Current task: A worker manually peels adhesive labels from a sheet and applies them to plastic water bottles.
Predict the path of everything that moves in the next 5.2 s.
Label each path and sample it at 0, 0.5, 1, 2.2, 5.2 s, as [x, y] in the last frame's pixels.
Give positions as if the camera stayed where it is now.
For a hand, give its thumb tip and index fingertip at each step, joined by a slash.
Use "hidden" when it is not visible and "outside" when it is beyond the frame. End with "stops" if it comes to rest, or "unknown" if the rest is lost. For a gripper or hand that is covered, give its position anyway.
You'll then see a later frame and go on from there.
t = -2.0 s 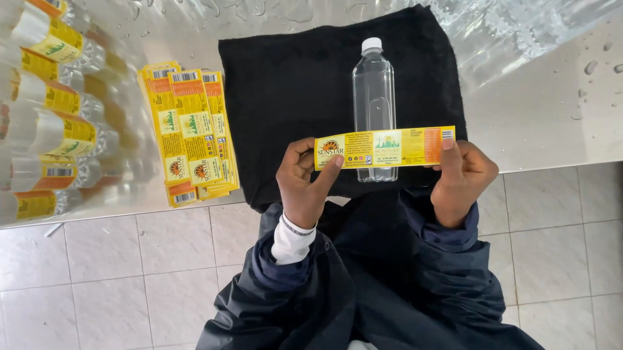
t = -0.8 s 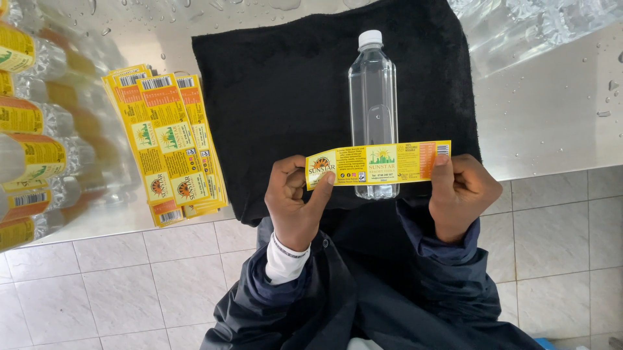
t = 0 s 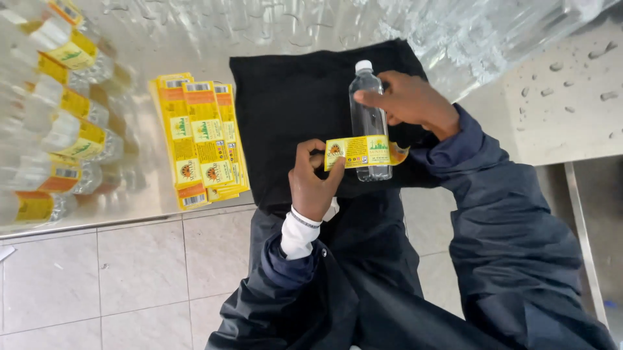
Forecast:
clear water bottle with white cap: [369, 122] [403, 118] [421, 208] [347, 213] [311, 235]
yellow Sunstar label: [368, 152] [356, 141] [348, 206] hidden [328, 281]
left hand: [342, 160]/[323, 148] [328, 171]/[297, 149] [402, 243]/[357, 194] [386, 249]/[333, 191] [314, 255]/[320, 219]
right hand: [358, 98]/[381, 82] [409, 102]/[438, 77] [448, 238]/[484, 183] [342, 227]/[357, 197] unknown

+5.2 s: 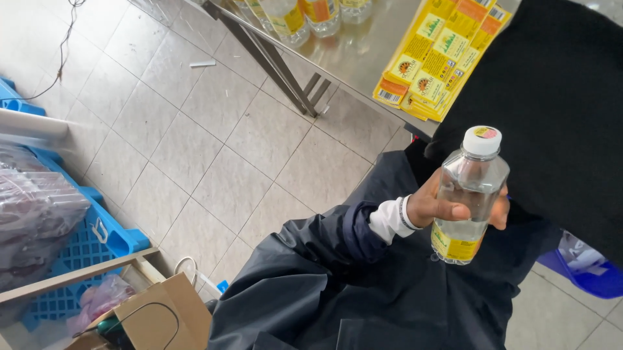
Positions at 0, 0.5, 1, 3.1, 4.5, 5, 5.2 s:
yellow Sunstar label: hidden hidden hidden hidden [543, 169] [498, 135] [493, 129]

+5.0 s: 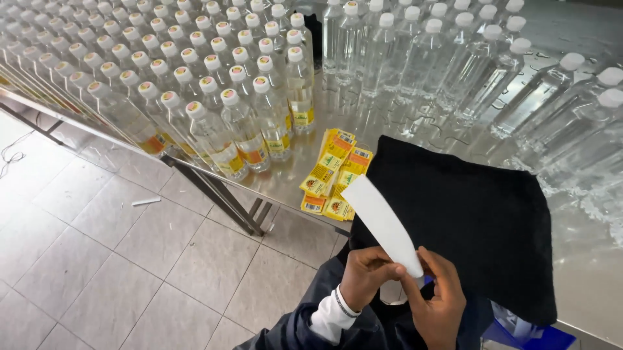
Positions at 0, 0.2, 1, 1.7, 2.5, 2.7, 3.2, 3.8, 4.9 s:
yellow Sunstar label: [384, 225] [379, 221] [399, 215] [430, 251] [427, 268] [428, 269] [418, 261] [422, 265] [431, 266]
white label backing paper: hidden hidden hidden [410, 280] [445, 282] [447, 283] outside hidden hidden
left hand: [404, 266]/[400, 264] [398, 264]/[396, 262] [392, 257]/[392, 253] [414, 275]/[422, 263] [438, 283]/[439, 273] [433, 284]/[434, 272] [383, 255]/[390, 250] [404, 259]/[414, 251] [430, 284]/[451, 290]
right hand: [402, 270]/[419, 249] [395, 269]/[408, 252] [407, 275]/[407, 262] [419, 283]/[420, 283] [433, 286]/[431, 261] [456, 281]/[436, 268] outside outside [455, 305]/[455, 290]

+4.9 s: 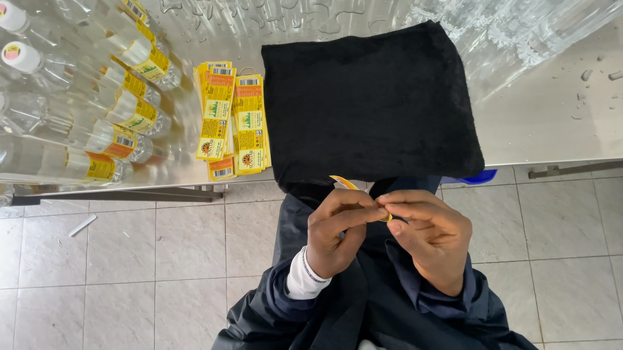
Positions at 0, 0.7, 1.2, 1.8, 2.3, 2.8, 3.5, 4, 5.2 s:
yellow Sunstar label: [358, 192] [350, 190] [353, 191] [382, 199] [347, 215] [357, 243] [308, 221] [302, 221] [193, 174]
left hand: [365, 210]/[383, 212] [365, 209]/[384, 205] [365, 208]/[385, 206] [341, 201]/[345, 185] [294, 206]/[301, 198] [282, 240]/[299, 213] [249, 206]/[249, 206] [244, 208]/[246, 205] [187, 171]/[176, 145]
right hand: [392, 222]/[388, 207] [393, 219]/[391, 207] [405, 211]/[396, 205] [488, 198]/[481, 196] [513, 162]/[509, 164] [420, 221]/[412, 211] [368, 245]/[323, 218] [388, 241]/[338, 218] outside

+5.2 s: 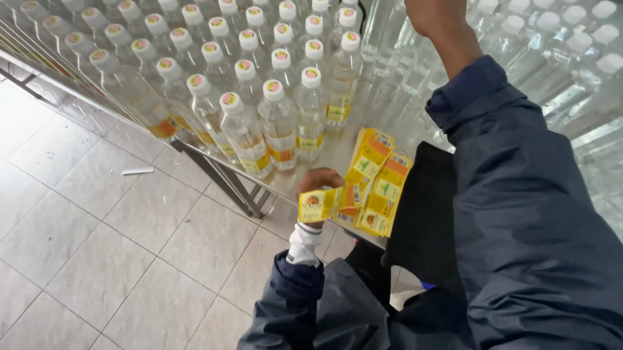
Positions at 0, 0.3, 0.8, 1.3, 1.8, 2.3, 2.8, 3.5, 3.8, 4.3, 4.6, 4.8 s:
yellow Sunstar label: [333, 201] [326, 199] [330, 249] [350, 310] [370, 315] [380, 306] [420, 273] [516, 275] [513, 251] [498, 255] stops
clear water bottle with white cap: hidden [418, 38] [544, 235] [494, 244] [424, 220] [504, 233] [500, 227] stops
left hand: [336, 198]/[332, 172] [338, 199]/[330, 173] [307, 253]/[336, 217] [303, 294]/[353, 269] [317, 286]/[370, 267] [341, 279]/[391, 261] [421, 279]/[423, 237] [436, 230]/[451, 219] [469, 220]/[462, 201] [467, 225]/[458, 209] stops
right hand: [408, 14]/outside [412, 4]/[430, 3] [563, 172]/[560, 164] [512, 221]/[506, 193] [363, 261]/[379, 229] [492, 269]/[538, 250] [514, 287]/[495, 262] [581, 303]/[564, 315] [576, 277]/[558, 296] [549, 276]/[532, 290] [544, 278]/[528, 290] [542, 277]/[527, 289]

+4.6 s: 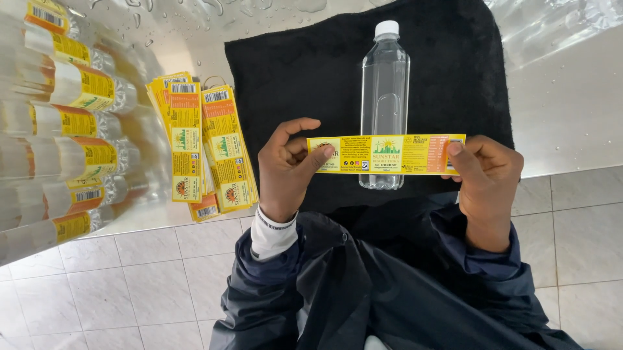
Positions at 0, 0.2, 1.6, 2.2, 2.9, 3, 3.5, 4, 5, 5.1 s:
yellow Sunstar label: [386, 155] [386, 154] [363, 222] [362, 295] [352, 288] [350, 287] [345, 284] [309, 314] hidden hidden
clear water bottle with white cap: [385, 107] [385, 107] [446, 159] [341, 220] [345, 219] [360, 236] [321, 228] [285, 258] [293, 209] [241, 242]
left hand: [332, 149]/[319, 129] [333, 149]/[319, 129] [430, 274]/[365, 216] [357, 294]/[321, 193] [371, 303]/[336, 247] [372, 340]/[358, 278] [302, 333]/[299, 254] outside/[248, 289] [302, 265]/[236, 214] [264, 267]/[217, 232]
right hand: [452, 145]/[445, 161] [451, 145]/[444, 160] [452, 178]/[533, 100] [354, 268]/[375, 195] [333, 257]/[352, 193] [340, 268]/[351, 204] [350, 261]/[350, 222] [334, 281]/[326, 227] [302, 233]/[307, 180] [304, 241]/[292, 194]

